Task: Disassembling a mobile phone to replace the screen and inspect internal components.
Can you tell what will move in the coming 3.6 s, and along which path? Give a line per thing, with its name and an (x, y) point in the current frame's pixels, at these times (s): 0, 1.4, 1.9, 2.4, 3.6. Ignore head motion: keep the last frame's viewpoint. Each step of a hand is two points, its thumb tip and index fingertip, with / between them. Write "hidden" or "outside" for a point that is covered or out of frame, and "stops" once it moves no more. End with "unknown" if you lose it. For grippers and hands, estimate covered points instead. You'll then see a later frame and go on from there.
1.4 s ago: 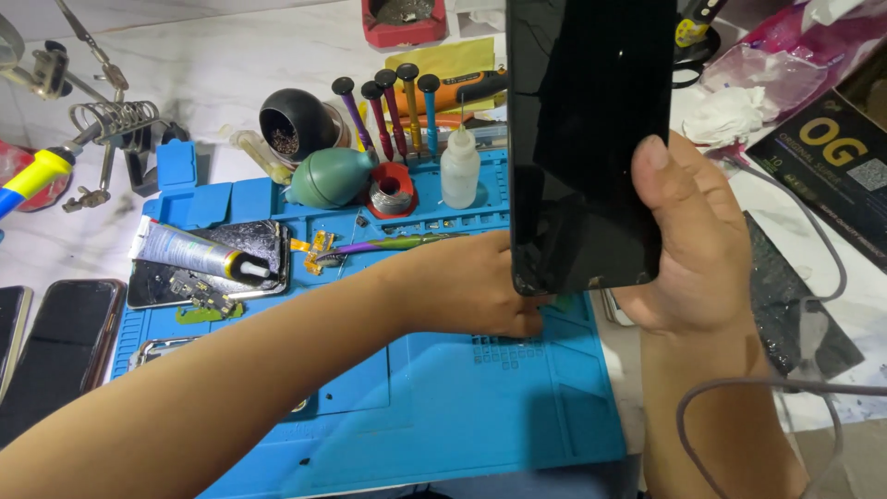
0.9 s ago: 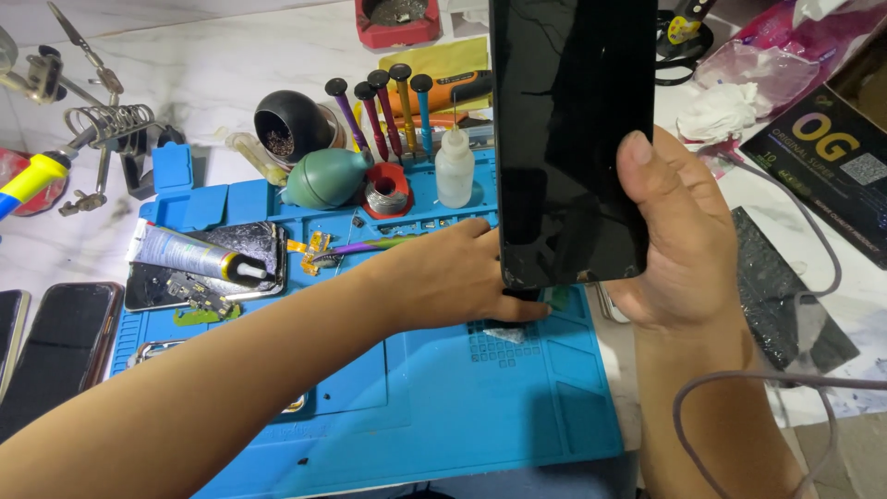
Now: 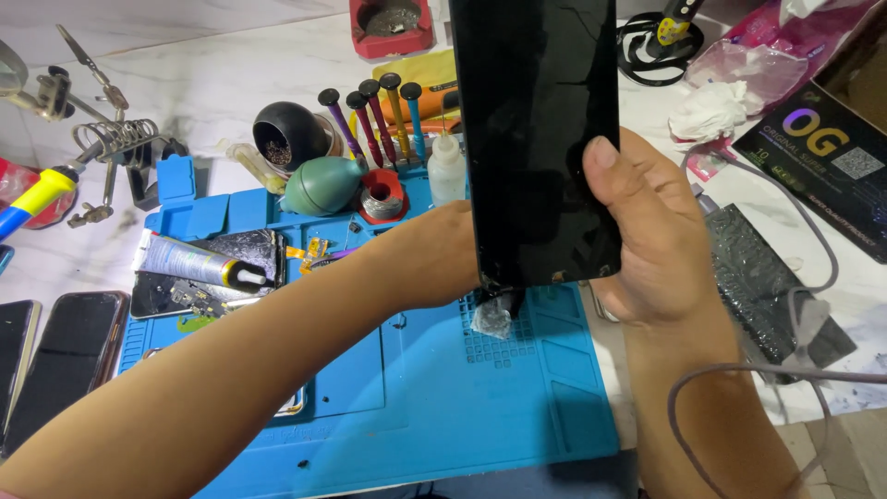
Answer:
small black part with clear plastic wrap: (496, 309) (475, 327) (476, 313) hidden hidden
left hand: (480, 247)/(489, 265) (467, 342)/(516, 298) (441, 314)/(505, 289) (479, 274)/(484, 288) (482, 294)/(519, 253)
right hand: (598, 143)/(551, 144) (583, 151)/(540, 151) (585, 149)/(538, 132) (581, 149)/(550, 178) (598, 138)/(555, 128)

